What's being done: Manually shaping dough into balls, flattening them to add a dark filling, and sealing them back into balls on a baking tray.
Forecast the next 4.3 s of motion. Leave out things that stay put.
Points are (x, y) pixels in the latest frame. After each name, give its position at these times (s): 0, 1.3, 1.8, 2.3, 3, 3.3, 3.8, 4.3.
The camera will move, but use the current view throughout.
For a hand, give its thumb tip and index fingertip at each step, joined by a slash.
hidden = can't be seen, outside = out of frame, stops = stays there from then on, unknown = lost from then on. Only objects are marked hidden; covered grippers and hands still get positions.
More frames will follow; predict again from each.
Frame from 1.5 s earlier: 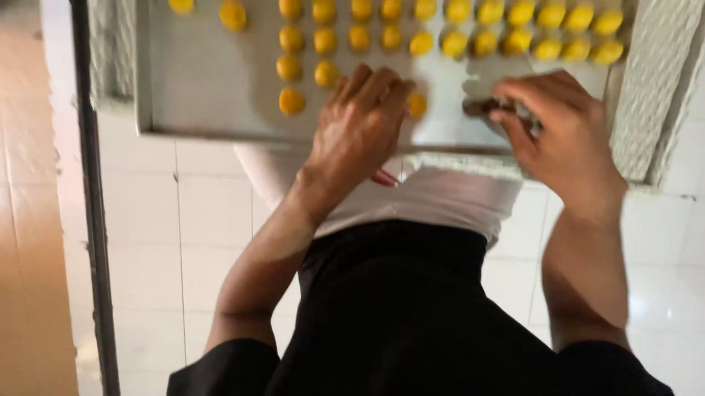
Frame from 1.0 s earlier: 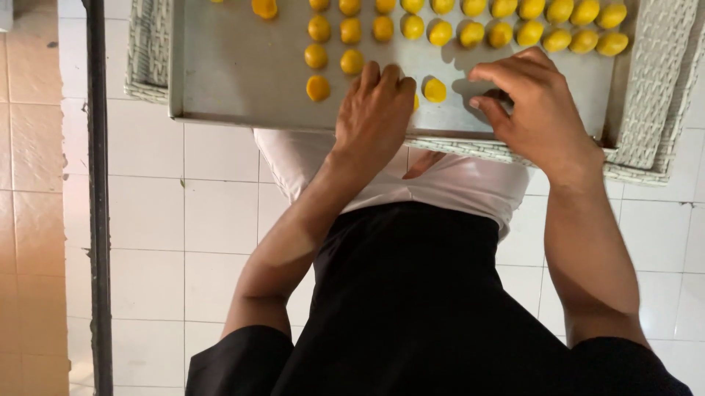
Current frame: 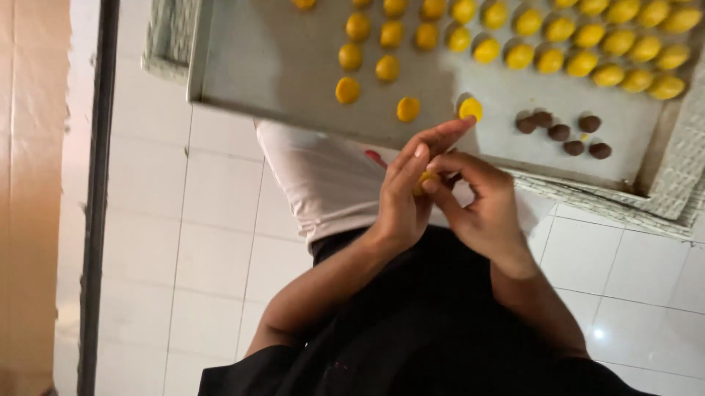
yellow dough piece: (423, 181) (440, 139) (430, 151) (422, 158) (427, 186) stops
left hand: (425, 148)/(459, 129) (410, 78)/(453, 39) (411, 91)/(478, 64) (412, 97)/(473, 72) (414, 140)/(492, 133) (418, 136)/(497, 131) (427, 127)/(505, 157) (427, 140)/(506, 150)
right hand: (427, 188)/(430, 166) (442, 154)/(444, 121) (430, 161)/(436, 140) (422, 173)/(422, 148) (435, 196)/(459, 128) (437, 189)/(446, 143) (427, 196)/(434, 148) (423, 192)/(448, 129)

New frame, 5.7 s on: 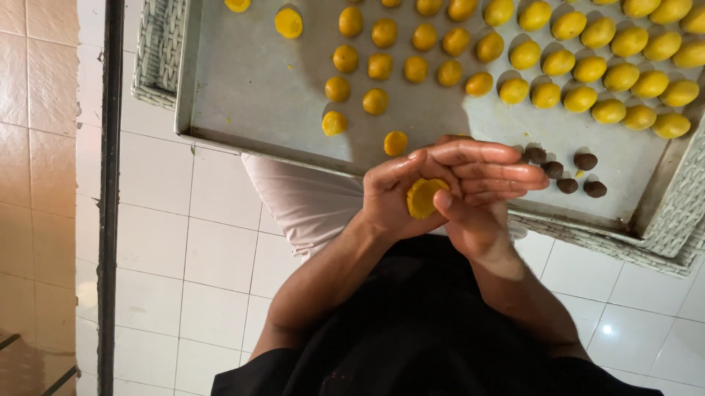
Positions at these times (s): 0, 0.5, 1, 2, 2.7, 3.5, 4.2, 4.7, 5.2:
yellow dough piece: (426, 198) (433, 204) (430, 201) (436, 208) (433, 209) (433, 206) (426, 202) (441, 203) (429, 208)
left hand: (420, 159)/(509, 159) (433, 147)/(520, 167) (419, 139)/(506, 158) (431, 168)/(517, 177) (420, 172)/(512, 180) (413, 167)/(515, 191) (395, 152)/(498, 171) (422, 171)/(516, 191) (435, 188)/(506, 190)
right hand: (442, 200)/(452, 149) (453, 199)/(464, 157) (433, 196)/(445, 157) (438, 207)/(447, 153) (453, 214)/(460, 171) (416, 224)/(429, 179) (418, 226)/(433, 175) (430, 211)/(450, 167) (436, 205)/(470, 155)

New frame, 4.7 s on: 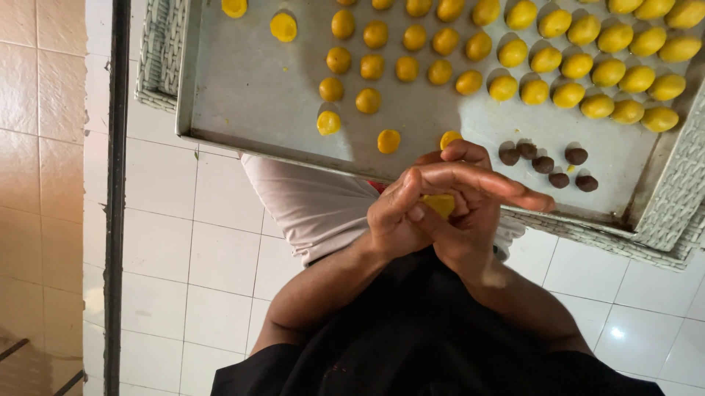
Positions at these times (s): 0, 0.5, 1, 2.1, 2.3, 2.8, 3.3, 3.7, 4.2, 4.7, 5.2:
yellow dough piece: (437, 205) (425, 210) (415, 199) (424, 207) (425, 209) (427, 212) (425, 218) (404, 186) (416, 181) (431, 191) (431, 191)
dark brown filling ball: (509, 155) (509, 155) (509, 155) (509, 155) (509, 155) (509, 155) (509, 155) (509, 155) (530, 160) (440, 193) (438, 194)
left hand: (416, 173)/(510, 192) (430, 190)/(499, 190) (405, 172)/(479, 168) (412, 184)/(501, 168) (406, 186)/(502, 170) (420, 184)/(508, 177) (413, 190)/(504, 179) (366, 146)/(440, 117) (384, 136)/(462, 110) (407, 140)/(500, 113) (405, 139)/(500, 114)
right hand: (427, 213)/(445, 170) (433, 208)/(464, 157) (429, 218)/(413, 163) (424, 211)/(420, 177) (430, 215)/(434, 167) (427, 205)/(443, 165) (434, 213)/(443, 167) (503, 167)/(563, 124) (515, 174)/(537, 150) (444, 197)/(458, 191) (448, 195)/(458, 199)

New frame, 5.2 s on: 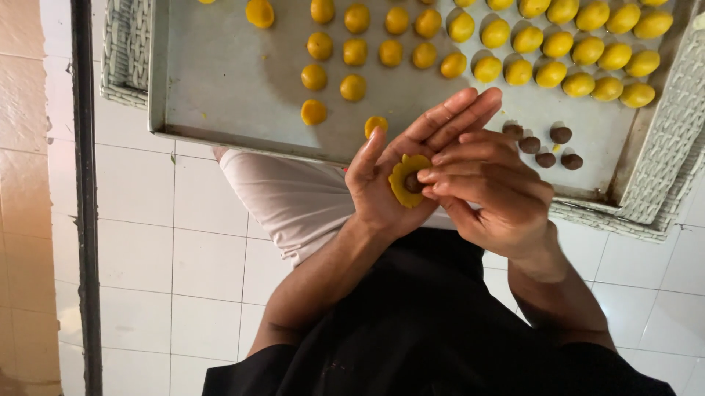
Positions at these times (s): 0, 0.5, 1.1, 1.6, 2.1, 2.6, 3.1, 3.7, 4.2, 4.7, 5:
yellow dough piece: (408, 180) (413, 177) (413, 168) (419, 161) (452, 150) (452, 156) (462, 168) (458, 164) (454, 158) stops
dark brown filling ball: (414, 183) (418, 178) hidden hidden hidden hidden (468, 165) (463, 157) (454, 152) stops
left hand: (377, 129)/(470, 98) (389, 124)/(455, 91) (381, 133)/(413, 101) (393, 124)/(413, 92) (440, 162)/(429, 147) (454, 165)/(442, 153) (459, 177)/(453, 159) (449, 162)/(442, 150) (438, 163)/(430, 150) (443, 165)/(436, 152) (445, 161)/(438, 149)
right hand: (424, 183)/(434, 186) (407, 208)/(431, 183) (424, 175)/(428, 154) (410, 174)/(417, 142) (435, 149)/(462, 141) (457, 150)/(465, 169) (456, 182)/(484, 160) (447, 193)/(481, 149) (465, 164)/(489, 161) (470, 151)/(503, 146) (465, 155)/(482, 149)

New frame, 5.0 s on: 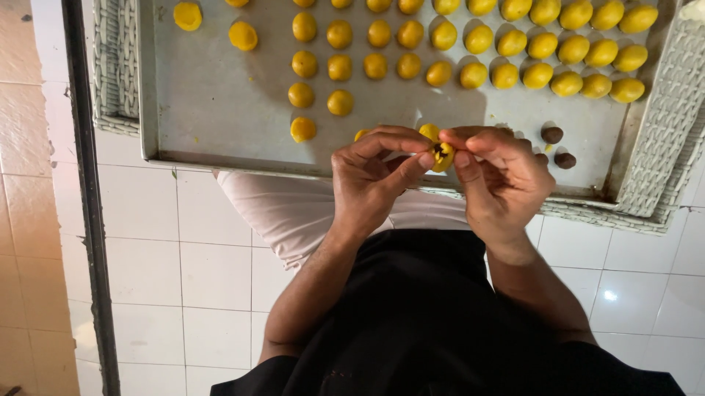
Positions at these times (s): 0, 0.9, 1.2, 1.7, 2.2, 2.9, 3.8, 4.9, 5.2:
right hand: (453, 152)/(470, 145) (423, 171)/(454, 153) (444, 165)/(473, 151) (430, 156)/(451, 147) (434, 153)/(448, 147) (431, 158)/(457, 153) (422, 166)/(458, 165) (423, 164)/(450, 152) (440, 173)/(471, 145)

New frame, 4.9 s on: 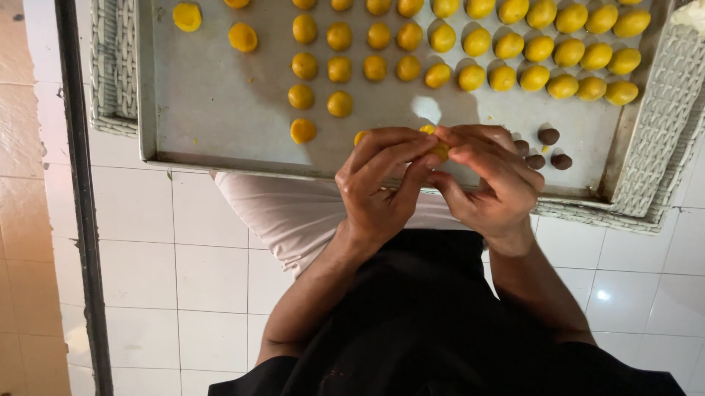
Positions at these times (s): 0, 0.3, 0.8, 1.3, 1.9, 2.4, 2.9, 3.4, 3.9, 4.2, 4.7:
yellow dough piece: (438, 150) (446, 151) (451, 156) (452, 171) (449, 180) (446, 177) (440, 170) (444, 182) (445, 189) (447, 191) (438, 171)
left hand: (436, 153)/(433, 143) (424, 162)/(427, 138) (436, 164)/(444, 150) (447, 164)/(454, 158) (443, 170)/(446, 166) (440, 167)/(443, 162) (444, 182)/(435, 150) (436, 190)/(453, 175) (425, 178)/(447, 183) (434, 188)/(445, 188) (429, 180)/(451, 158)
right hand: (420, 162)/(447, 149) (438, 170)/(468, 142) (441, 173)/(465, 147) (439, 186)/(473, 158) (445, 196)/(487, 166) (435, 188)/(478, 168) (447, 203)/(497, 159) (442, 205)/(484, 176) (426, 207)/(458, 187) (419, 210)/(455, 182) (442, 194)/(480, 190)

